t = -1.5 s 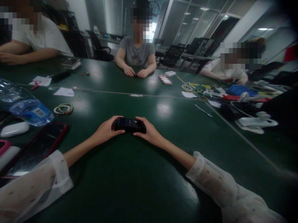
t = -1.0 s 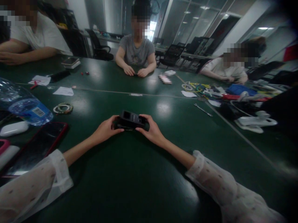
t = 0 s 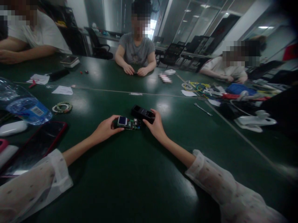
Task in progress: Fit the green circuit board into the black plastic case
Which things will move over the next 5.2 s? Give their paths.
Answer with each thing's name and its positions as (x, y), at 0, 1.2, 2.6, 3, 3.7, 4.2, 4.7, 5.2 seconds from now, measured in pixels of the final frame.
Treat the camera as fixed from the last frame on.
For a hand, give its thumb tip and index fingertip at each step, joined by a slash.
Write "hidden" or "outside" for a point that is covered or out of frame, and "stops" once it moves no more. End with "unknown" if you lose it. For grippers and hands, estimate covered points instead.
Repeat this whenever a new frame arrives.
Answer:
black plastic case cover: (143, 115) (145, 111) (129, 125) (129, 125) (130, 126) (130, 126) (130, 123) (130, 122)
right hand: (145, 120)/(151, 109) (147, 118)/(152, 108) (136, 132)/(135, 120) (136, 133)/(135, 121) (136, 131)/(134, 120) (137, 131)/(134, 121) (137, 126)/(135, 120) (137, 130)/(136, 117)

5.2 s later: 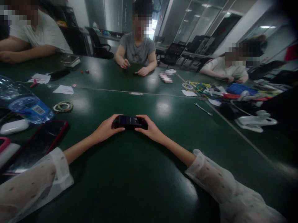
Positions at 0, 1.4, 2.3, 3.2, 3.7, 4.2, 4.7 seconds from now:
black plastic case cover: (130, 121) (144, 114) (133, 119) (130, 123) stops
right hand: (137, 130)/(137, 117) (145, 120)/(151, 109) (138, 127)/(140, 114) (136, 132)/(136, 119) (136, 132)/(136, 119) (136, 132)/(136, 119) (136, 132)/(133, 121)

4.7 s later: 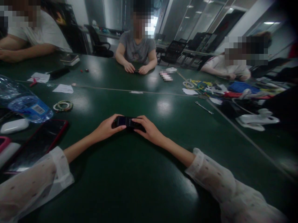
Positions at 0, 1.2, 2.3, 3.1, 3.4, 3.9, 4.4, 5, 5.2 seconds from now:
black plastic case cover: (129, 123) (129, 121) (141, 113) (142, 114) (136, 113) (130, 121) (130, 123) stops
left hand: (125, 127)/(124, 118) (124, 128)/(123, 115) (123, 129)/(123, 116) (123, 129)/(123, 116) (123, 128)/(122, 116) (124, 129)/(122, 112) (125, 130)/(125, 116) stops
right hand: (137, 131)/(133, 120) (137, 130)/(133, 119) (145, 118)/(146, 109) (145, 117)/(150, 108) (142, 122)/(145, 109) (136, 129)/(137, 117) (136, 131)/(136, 118) (137, 132)/(136, 121) (137, 132)/(134, 123)

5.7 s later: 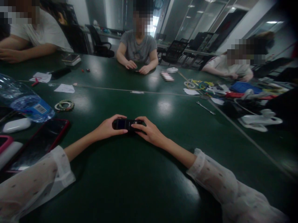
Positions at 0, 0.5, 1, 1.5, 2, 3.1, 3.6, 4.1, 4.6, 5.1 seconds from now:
black plastic case cover: (129, 125) (129, 125) (129, 125) (129, 122) (131, 120) (140, 114) (140, 111) (131, 120) (130, 123) (129, 125)
left hand: (126, 131)/(126, 118) (125, 132)/(126, 119) (125, 132)/(126, 120) (126, 128)/(125, 116) (125, 128)/(123, 114) (124, 129)/(124, 118) (124, 129)/(124, 117) (124, 129)/(123, 114) (124, 124)/(125, 116) (121, 118)/(125, 118)
right hand: (138, 132)/(132, 125) (138, 132)/(132, 126) (138, 132)/(131, 126) (137, 131)/(133, 121) (139, 128)/(136, 118) (144, 121)/(146, 110) (145, 120)/(150, 108) (139, 128)/(139, 114) (137, 132)/(136, 119) (138, 132)/(132, 125)

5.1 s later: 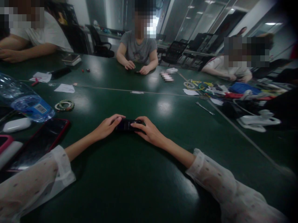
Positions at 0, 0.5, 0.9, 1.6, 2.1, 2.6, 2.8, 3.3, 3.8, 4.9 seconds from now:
black plastic case cover: (129, 125) (129, 125) (129, 124) (129, 122) (130, 122) (137, 114) (146, 109) (143, 113) (143, 113) (130, 122)
left hand: (121, 118)/(125, 118) (121, 117)/(125, 118) (121, 117)/(124, 118) (126, 130)/(125, 114) stops
right hand: (138, 132)/(132, 125) (138, 132)/(132, 124) (138, 132)/(132, 124) (137, 131)/(133, 120) (137, 130)/(136, 117) (142, 122)/(145, 112) (148, 116)/(153, 109) (145, 119)/(150, 109) (144, 119)/(149, 110) (137, 130)/(136, 117)

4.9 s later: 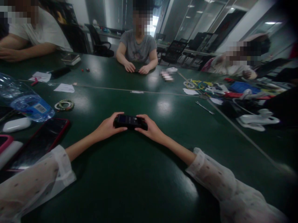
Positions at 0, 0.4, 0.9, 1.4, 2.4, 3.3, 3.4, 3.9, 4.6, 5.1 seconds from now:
black plastic case cover: (130, 121) (130, 123) (129, 125) (129, 125) (129, 122) (137, 113) (143, 109) (142, 113) (144, 113) (132, 118)
left hand: (126, 129)/(125, 113) (123, 122)/(125, 116) (121, 117)/(125, 119) (121, 117)/(125, 117) (121, 117)/(123, 116) (124, 129)/(123, 113) stops
right hand: (137, 130)/(136, 117) (137, 132)/(136, 119) (137, 132)/(134, 121) (137, 132)/(132, 124) (136, 131)/(132, 120) (143, 122)/(143, 111) (147, 118)/(149, 108) (147, 119)/(147, 110) (148, 117)/(150, 108) (140, 125)/(140, 113)

